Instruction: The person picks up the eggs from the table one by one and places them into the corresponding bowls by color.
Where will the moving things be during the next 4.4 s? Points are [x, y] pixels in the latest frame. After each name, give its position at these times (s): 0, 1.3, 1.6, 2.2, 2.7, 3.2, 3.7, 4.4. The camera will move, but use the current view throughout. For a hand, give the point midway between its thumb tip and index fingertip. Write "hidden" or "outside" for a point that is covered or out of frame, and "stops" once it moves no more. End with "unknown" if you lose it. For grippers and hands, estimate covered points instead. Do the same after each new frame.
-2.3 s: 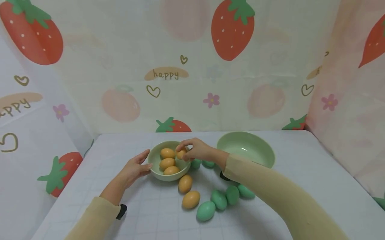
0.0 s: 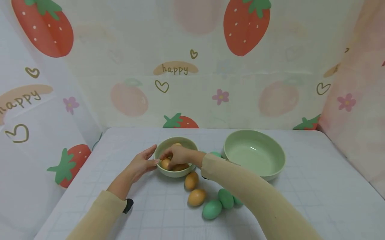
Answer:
orange egg: [191, 181] [191, 181] [191, 181] [191, 182] [193, 182] [199, 179] [202, 176] [200, 168]
right hand: [163, 161] [192, 166] [194, 173] [190, 177] [189, 177] [193, 177] [196, 174] [195, 165]

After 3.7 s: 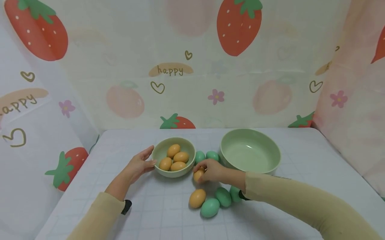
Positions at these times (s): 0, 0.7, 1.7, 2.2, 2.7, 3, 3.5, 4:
orange egg: [200, 175] [197, 167] [184, 157] [180, 156] [174, 157] stops
right hand: [193, 173] [192, 164] [179, 153] [175, 152] [170, 154] [169, 155] [169, 153] [175, 151]

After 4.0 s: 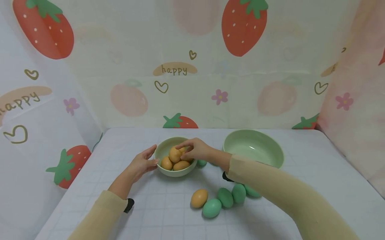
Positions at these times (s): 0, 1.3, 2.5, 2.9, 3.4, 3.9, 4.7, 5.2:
orange egg: [199, 199] [199, 199] [198, 198] [197, 196] [194, 186] [188, 174] [180, 159] [175, 163]
right hand: [177, 151] [195, 185] [199, 194] [198, 191] [194, 182] [188, 170] [176, 156] [172, 159]

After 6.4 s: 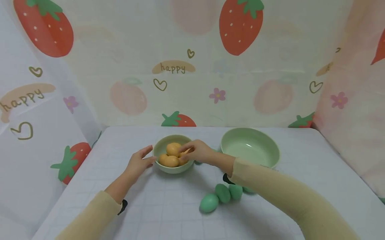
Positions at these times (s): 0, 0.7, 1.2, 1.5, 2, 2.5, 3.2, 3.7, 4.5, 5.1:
green egg: [209, 203] [209, 203] [209, 203] [209, 203] [209, 203] [209, 203] [209, 203] [210, 203] [210, 203] [210, 193]
left hand: [155, 149] [160, 149] [177, 161] [185, 170] [194, 182] [200, 192] [204, 196] [207, 198] [209, 198] [209, 188]
right hand: [179, 153] [227, 128] [251, 124] [258, 130] [266, 135] stops

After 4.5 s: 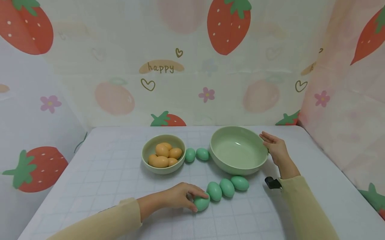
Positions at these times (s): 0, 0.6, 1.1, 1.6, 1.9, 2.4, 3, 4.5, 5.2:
green egg: [201, 203] [200, 193] [206, 172] [211, 158] [217, 152] [226, 146] [233, 144] [237, 153] [237, 154]
left hand: [200, 198] [199, 188] [205, 168] [210, 154] [215, 148] [224, 142] [231, 141] [236, 149] [235, 149]

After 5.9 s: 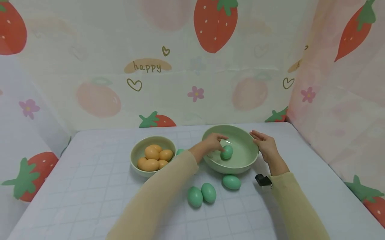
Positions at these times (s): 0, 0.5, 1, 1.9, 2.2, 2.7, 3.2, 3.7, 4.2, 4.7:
green egg: [195, 197] [195, 197] [195, 197] [195, 197] [195, 197] [195, 197] [194, 198] [194, 196] [191, 193] [191, 188]
left hand: [222, 143] [211, 141] [198, 146] [191, 170] [191, 179] [193, 191] [195, 192] [196, 190] [193, 187] [193, 183]

